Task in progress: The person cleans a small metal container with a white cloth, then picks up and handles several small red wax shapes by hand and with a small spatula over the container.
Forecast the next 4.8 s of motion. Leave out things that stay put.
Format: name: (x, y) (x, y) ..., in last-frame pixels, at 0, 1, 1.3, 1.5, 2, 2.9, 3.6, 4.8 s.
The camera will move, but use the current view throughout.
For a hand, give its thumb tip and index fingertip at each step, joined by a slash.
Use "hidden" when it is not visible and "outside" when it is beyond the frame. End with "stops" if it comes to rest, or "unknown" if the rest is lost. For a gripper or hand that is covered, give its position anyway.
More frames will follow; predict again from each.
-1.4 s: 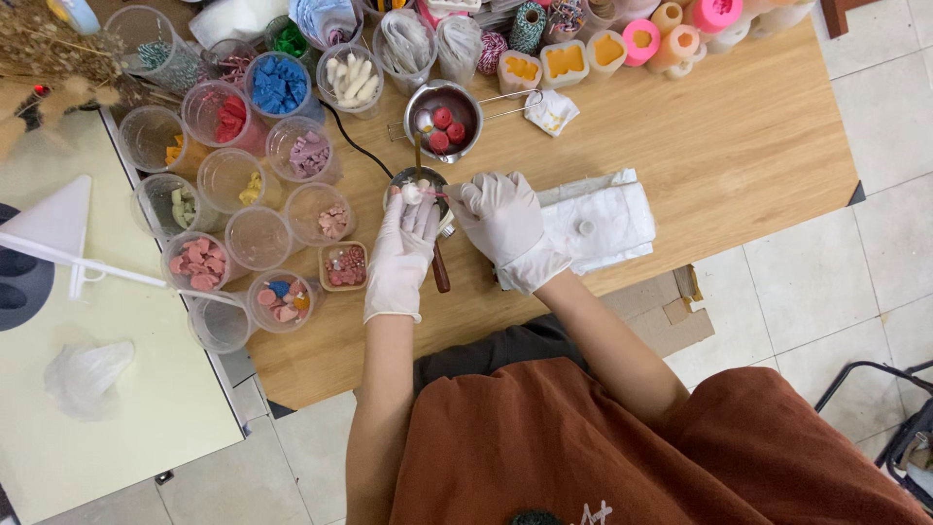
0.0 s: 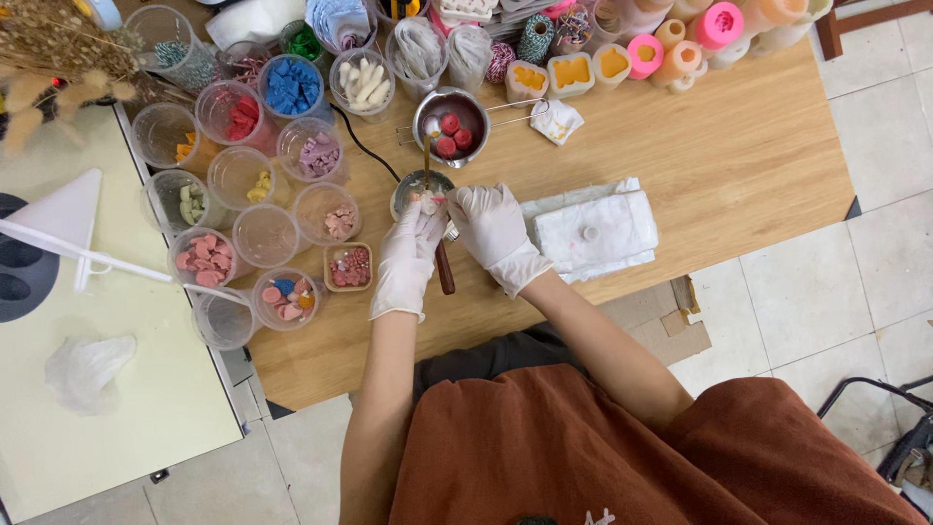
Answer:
small white wax piece: (427, 203) (423, 184) (429, 182) (431, 180) (435, 183) (432, 198) (419, 187) (421, 191)
left hand: (413, 199)/(429, 198) (413, 182)/(422, 177) (430, 190)/(428, 174) (434, 186)/(430, 170) (439, 187)/(441, 176) (429, 199)/(429, 196) (412, 189)/(412, 183) (413, 185)/(418, 175)

